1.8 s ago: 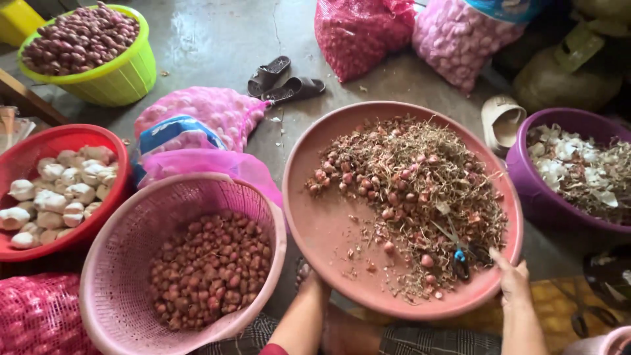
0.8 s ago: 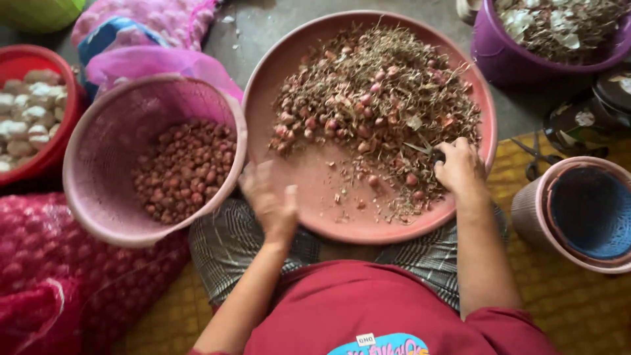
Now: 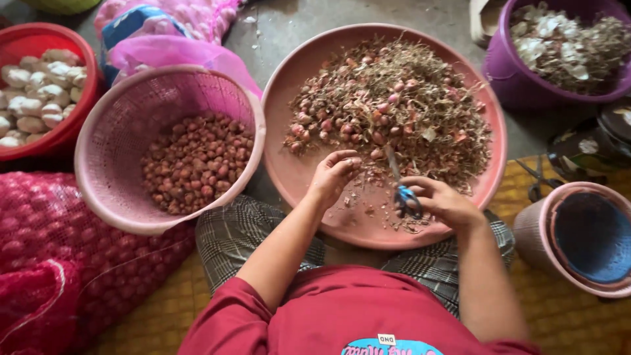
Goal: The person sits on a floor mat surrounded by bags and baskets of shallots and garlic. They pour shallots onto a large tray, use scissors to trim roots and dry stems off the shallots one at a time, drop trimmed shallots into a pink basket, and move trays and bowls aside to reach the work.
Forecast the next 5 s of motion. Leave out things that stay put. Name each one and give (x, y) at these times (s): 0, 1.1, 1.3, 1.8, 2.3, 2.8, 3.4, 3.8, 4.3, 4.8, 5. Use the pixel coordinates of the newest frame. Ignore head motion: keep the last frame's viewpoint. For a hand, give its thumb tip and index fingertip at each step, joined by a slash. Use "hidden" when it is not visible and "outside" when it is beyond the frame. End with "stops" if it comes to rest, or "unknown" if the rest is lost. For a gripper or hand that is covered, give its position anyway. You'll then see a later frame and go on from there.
blue-handled scissors: (400, 185) (379, 207) (376, 204) (379, 196) (398, 185) (386, 195) (385, 197) (407, 180) (406, 178) (407, 181) (391, 196)
small pale shallot: (355, 161) (349, 169) (355, 173) (359, 179) hidden hidden hidden hidden hidden hidden hidden
shallot with dry stem: hidden hidden hidden hidden (361, 140) (351, 150) (354, 176) hidden hidden hidden hidden
shallot with long dry stem: hidden hidden hidden hidden hidden hidden hidden (372, 149) (375, 181) (362, 172) (363, 174)
left hand: (351, 161)/(355, 154) (345, 171)/(344, 163) (351, 173)/(351, 166) (358, 178)/(354, 173) (366, 143)/(357, 142) (355, 153)/(350, 150) (353, 175)/(352, 173) (380, 155)/(374, 151) (377, 186)/(372, 178) (365, 173)/(363, 167) (365, 176)/(365, 170)
right hand: (410, 201)/(400, 182) (369, 213)/(378, 200) (365, 213)/(374, 200) (367, 208)/(374, 197) (379, 189)/(386, 182) (371, 201)/(378, 194) (373, 206)/(376, 200) (393, 184)/(393, 183) (386, 187)/(395, 170) (387, 188)/(396, 176) (376, 207)/(388, 193)

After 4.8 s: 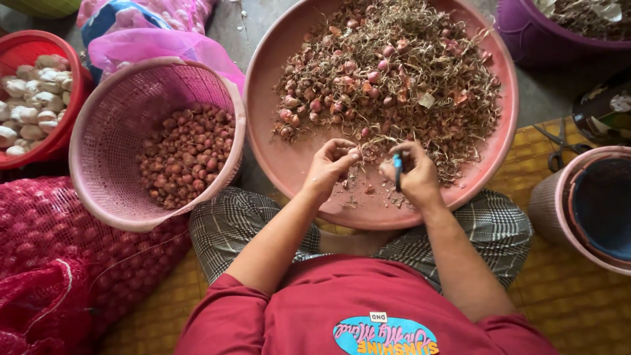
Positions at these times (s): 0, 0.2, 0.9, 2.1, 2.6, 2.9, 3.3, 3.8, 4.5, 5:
blue-handled scissors: (397, 160) (383, 177) (409, 159) (375, 177) (376, 176) (381, 173) (388, 166) (375, 178) (385, 169) (372, 179)
small red shallot: hidden hidden hidden (348, 144) (358, 155) (349, 152) hidden hidden hidden hidden
small red shallot: hidden hidden hidden hidden hidden hidden (336, 109) (357, 157) hidden hidden
plump pink shallot: hidden hidden hidden hidden hidden hidden hidden hidden (333, 106) (340, 148)
left hand: (356, 154)/(356, 147) (358, 156)/(358, 150) (234, 114)/(219, 107) (344, 139)/(345, 136) (354, 152)/(352, 143) (346, 145)/(345, 137) (338, 124)/(341, 113) (359, 159)/(360, 155) (337, 114)/(336, 112) (341, 151)/(339, 147)
right hand: (381, 168)/(391, 155) (372, 189)/(384, 173) (394, 163)/(400, 156) (361, 186)/(374, 174) (364, 183)/(375, 173) (370, 179)/(377, 170) (373, 174)/(382, 165) (363, 187)/(375, 174) (369, 176)/(381, 168) (360, 188)/(372, 178)

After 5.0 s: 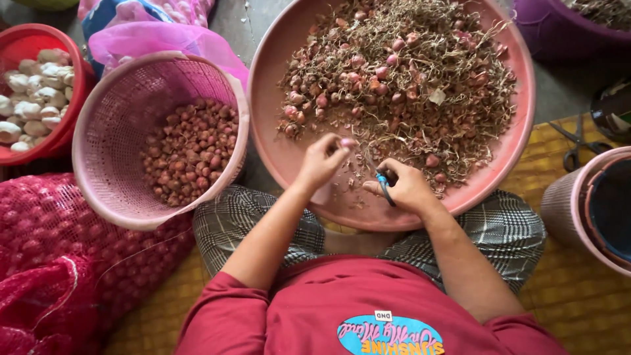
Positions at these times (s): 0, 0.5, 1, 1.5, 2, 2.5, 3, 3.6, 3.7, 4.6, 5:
blue-handled scissors: (380, 177) (383, 174) (383, 178) (389, 169) (394, 167) (402, 163) (383, 177) (385, 177) (388, 175) (386, 182) (394, 174)
plump pink shallot: (347, 144) (359, 153) (357, 158) hidden hidden hidden hidden hidden hidden hidden hidden
small pink shallot: hidden hidden hidden hidden (341, 140) (372, 173) (358, 155) (361, 158) (361, 154) (360, 164) hidden
left hand: (348, 148)/(346, 143) (355, 151)/(363, 151) (364, 166)/(356, 153) (341, 130)/(335, 134) (343, 140)/(344, 135) (375, 171)/(373, 167) (356, 154)/(361, 155) (358, 154)/(361, 154) (357, 153)/(359, 149) (356, 161)/(354, 158) (294, 135)/(290, 136)
right hand: (367, 186)/(380, 175) (369, 183)/(378, 172) (369, 189)/(378, 179) (372, 180)/(383, 170) (376, 174)/(385, 158) (381, 169)/(390, 157) (371, 191)/(383, 177) (373, 186)/(382, 177) (374, 184)/(383, 174) (375, 192)/(382, 183) (377, 185)/(387, 171)

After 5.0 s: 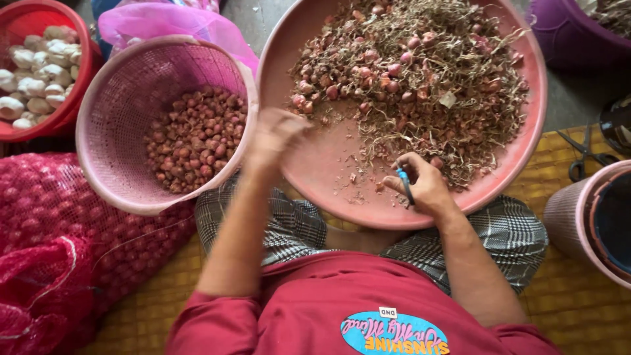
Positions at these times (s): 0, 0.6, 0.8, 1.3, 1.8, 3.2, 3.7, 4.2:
blue-handled scissors: (400, 174) (396, 176) (387, 176) (377, 177) (388, 171) (384, 171) (377, 146) (383, 143)
small red shallot: hidden (306, 102) (308, 108) (355, 151) hidden hidden hidden hidden
small red shallot: hidden hidden hidden hidden hidden (305, 87) (359, 136) (369, 140)
left hand: (302, 128)/(298, 129) (303, 120)/(311, 107) (310, 127)/(313, 110) (351, 151)/(350, 145) (327, 115)/(324, 113) (308, 96)/(309, 83) (350, 133)/(351, 133) (362, 141)/(356, 140)
right hand: (383, 183)/(393, 170) (378, 186)/(389, 173) (373, 186)/(384, 174) (361, 186)/(376, 175) (371, 176)/(382, 167) (368, 177)/(379, 168) (363, 152)/(376, 131) (371, 149)/(379, 129)

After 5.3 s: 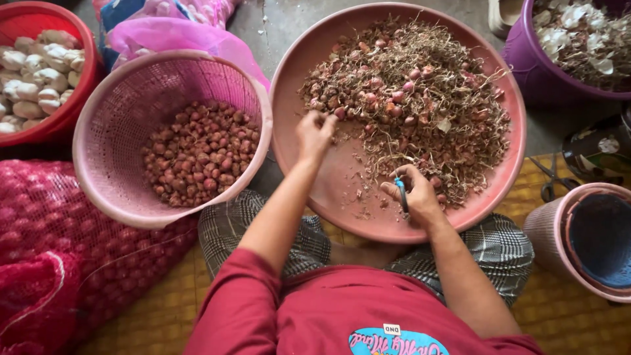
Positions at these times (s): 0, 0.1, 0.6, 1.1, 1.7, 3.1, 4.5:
blue-handled scissors: (398, 182) (397, 183) (377, 183) (381, 185) (390, 175) (403, 160) (396, 160)
small red shallot: hidden (322, 109) (343, 143) (360, 162) hidden hidden hidden
left hand: (337, 119)/(331, 124) (331, 113)/(323, 111) (340, 143)/(345, 140) (357, 159)/(363, 163) (299, 100)/(303, 89) (352, 134)/(347, 130) (359, 159)/(358, 148)
right hand: (382, 187)/(392, 178) (382, 187)/(391, 178) (363, 190)/(375, 180) (367, 189)/(377, 182) (375, 178)/(384, 170) (388, 163)/(401, 148) (377, 168)/(390, 154)

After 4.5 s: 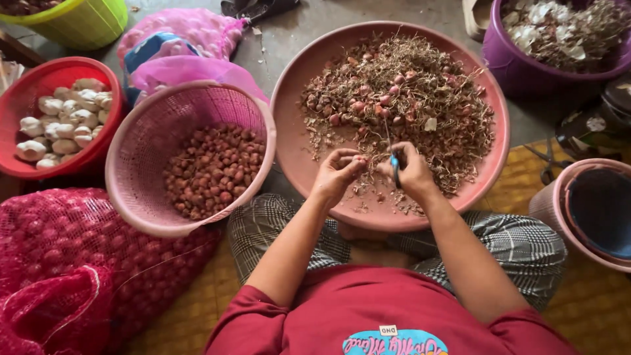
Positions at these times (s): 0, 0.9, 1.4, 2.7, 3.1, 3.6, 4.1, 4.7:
blue-handled scissors: (393, 159) (393, 171) (397, 165) (386, 176) (376, 183) (394, 169) (404, 162) (392, 166)
small red shallot: hidden hidden hidden (329, 124) (356, 165) (350, 163) hidden hidden
small red shallot: hidden hidden hidden hidden hidden hidden (354, 128) (371, 178)
left hand: (359, 162)/(358, 152) (361, 167)/(361, 158) (352, 162)/(354, 156) (336, 127)/(327, 120) (355, 164)/(354, 163) (342, 155)/(342, 155) (359, 139)/(355, 134) (368, 174)/(365, 172)
right hand: (376, 168)/(387, 154) (375, 180)/(382, 165) (380, 174)/(395, 160) (371, 181)/(388, 170) (364, 188)/(377, 178) (379, 172)/(389, 168) (390, 165)/(400, 161) (378, 174)/(384, 157)

